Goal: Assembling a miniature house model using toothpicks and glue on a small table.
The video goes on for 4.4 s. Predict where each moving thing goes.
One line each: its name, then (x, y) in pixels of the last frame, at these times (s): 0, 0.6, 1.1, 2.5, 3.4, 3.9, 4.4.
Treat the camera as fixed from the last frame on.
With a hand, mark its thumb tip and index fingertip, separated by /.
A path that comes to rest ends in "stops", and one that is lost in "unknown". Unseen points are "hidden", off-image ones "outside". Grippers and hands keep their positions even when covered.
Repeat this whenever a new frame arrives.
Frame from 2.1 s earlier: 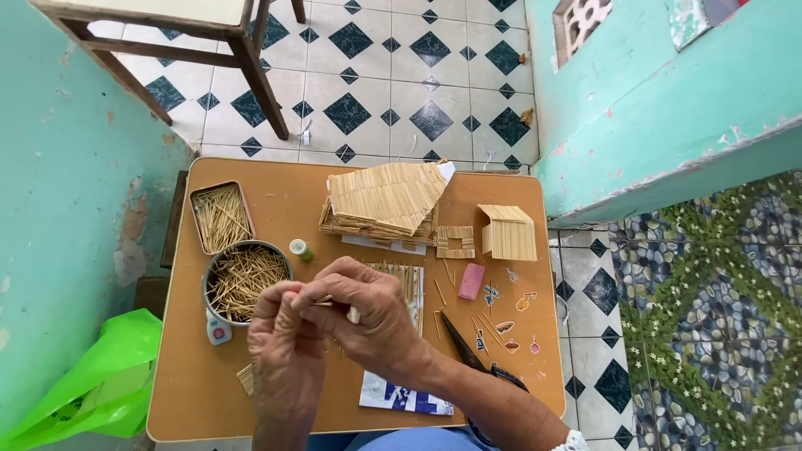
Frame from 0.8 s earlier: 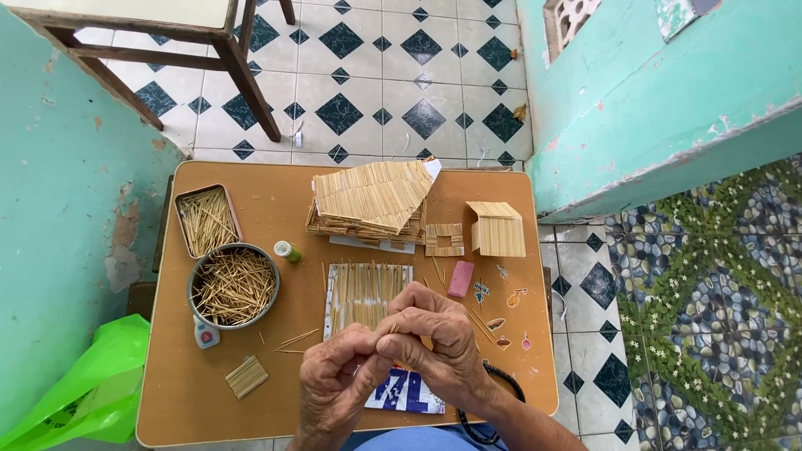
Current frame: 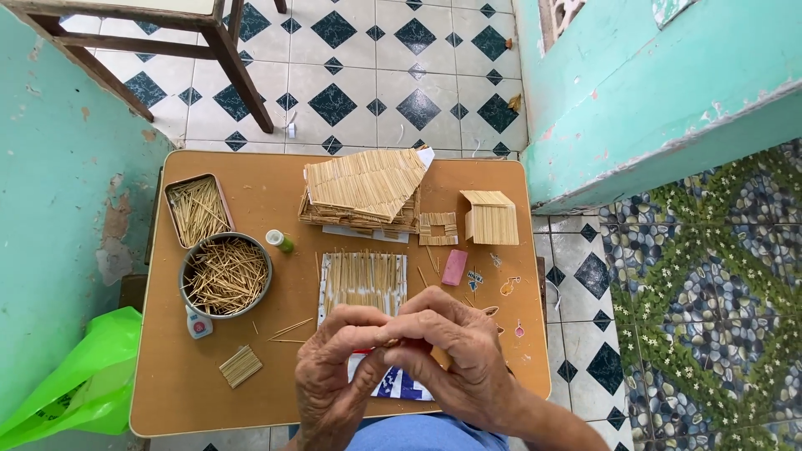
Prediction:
wooden toothpick: (396, 311) (406, 307) (413, 309) (411, 319) (363, 302) (380, 295) (379, 281)
wooden toothpick: hidden hidden hidden (416, 313) (417, 288) (409, 266) hidden
left hand: (389, 349)/(398, 337) (409, 323)/(413, 320) (413, 323)/(416, 316) (407, 318)/(407, 321) (364, 309)/(362, 302) (371, 308)/(381, 307) (378, 287)/(383, 296)
right hand: (385, 355)/(381, 330) (405, 312)/(403, 294) (414, 311)/(416, 313) (425, 307)/(420, 309) (428, 271)/(432, 267) (415, 254)/(413, 253) (406, 256)/(409, 253)

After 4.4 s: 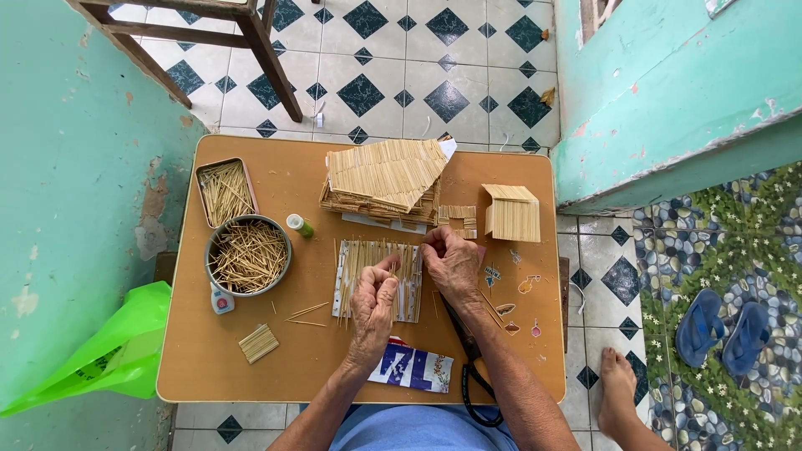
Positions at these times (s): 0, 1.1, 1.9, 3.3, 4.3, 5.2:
left hand: (392, 276)/(396, 284) (393, 277)/(398, 281) (392, 286)/(395, 289) (250, 231)/(244, 228) (238, 235)/(234, 227) (235, 239)/(231, 230)
right hand: (423, 247)/(425, 244) (422, 253)/(421, 247) (426, 249)/(425, 246) (441, 246)/(438, 247) (432, 258)/(430, 257) (431, 260)/(430, 260)

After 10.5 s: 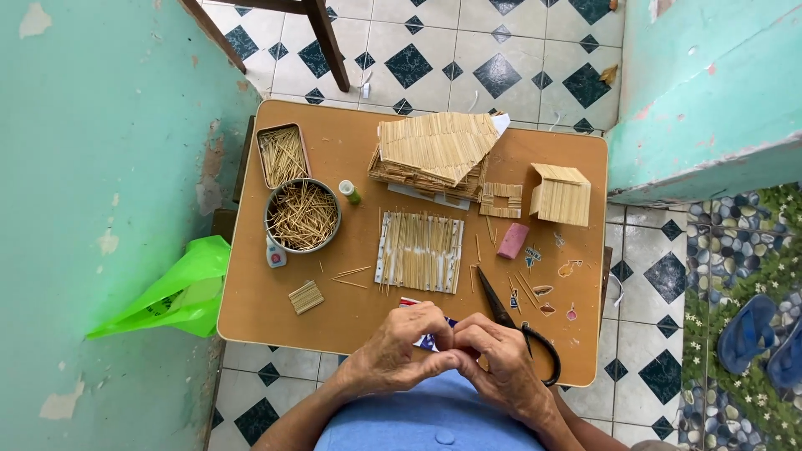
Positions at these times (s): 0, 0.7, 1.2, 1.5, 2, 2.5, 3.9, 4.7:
left hand: (461, 359)/(446, 348) (480, 311)/(469, 305) (496, 300)/(489, 294) (459, 306)/(460, 288) (418, 272)/(405, 235) (425, 268)/(411, 234) (434, 251)/(429, 241) (438, 253)/(428, 241)
right hand: (448, 359)/(451, 347) (469, 303)/(472, 302) (490, 295)/(493, 289) (486, 294)/(492, 285) (483, 270)/(488, 247) (458, 257)/(462, 232) (446, 252)/(445, 245) (448, 256)/(446, 245)

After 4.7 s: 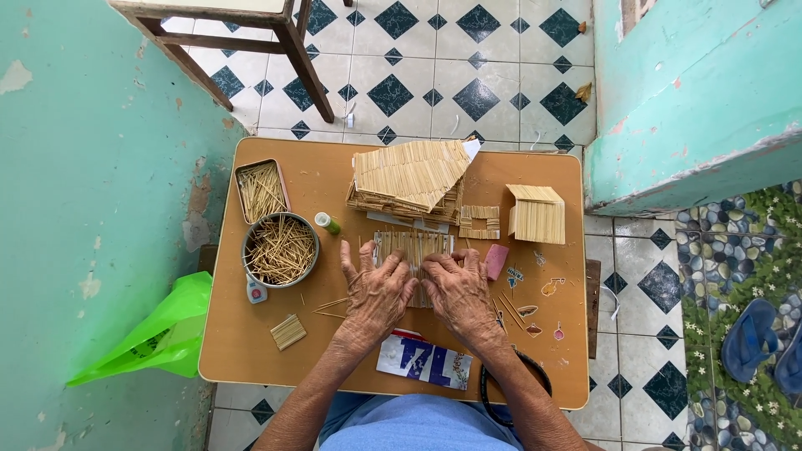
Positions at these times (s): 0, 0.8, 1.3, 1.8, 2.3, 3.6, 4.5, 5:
wooden toothpick: hidden hidden hidden hidden hidden (244, 234) (421, 238) (446, 254)
left hand: (415, 279)/(404, 267) (414, 282)/(404, 267) (409, 283)/(403, 270) (286, 242)/(275, 240) (260, 246)/(257, 246) (225, 250)/(226, 249) (276, 244)/(275, 245) (326, 251)/(324, 240)
right hand: (425, 280)/(423, 270) (426, 281)/(424, 269) (426, 280)/(424, 269) (435, 276)/(432, 270) (446, 274)/(441, 273) (436, 248)/(427, 242) (431, 234)/(428, 232) (453, 249)/(452, 248)

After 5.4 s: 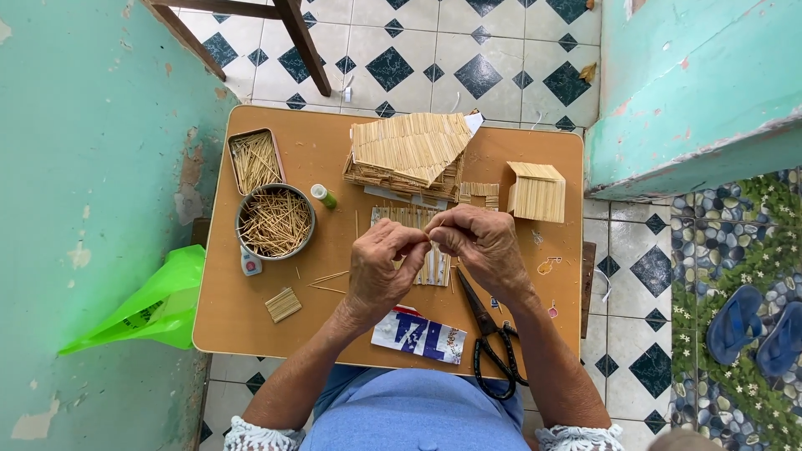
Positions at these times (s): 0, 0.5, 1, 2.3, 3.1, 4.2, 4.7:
wooden toothpick: (426, 232) (443, 240) (445, 247) (414, 228) hidden hidden hidden
left hand: (430, 241)/(427, 244) (436, 241)/(434, 247) (435, 238)/(430, 245) (402, 232)/(397, 248) (434, 235)/(435, 236) (439, 269)/(430, 247) (436, 271)/(428, 249)
right hand: (430, 226)/(428, 227) (459, 224)/(459, 225) (464, 248)/(471, 257) (450, 242)/(462, 254) (463, 237)/(464, 237) (461, 248)/(462, 247) (460, 247)/(461, 246)

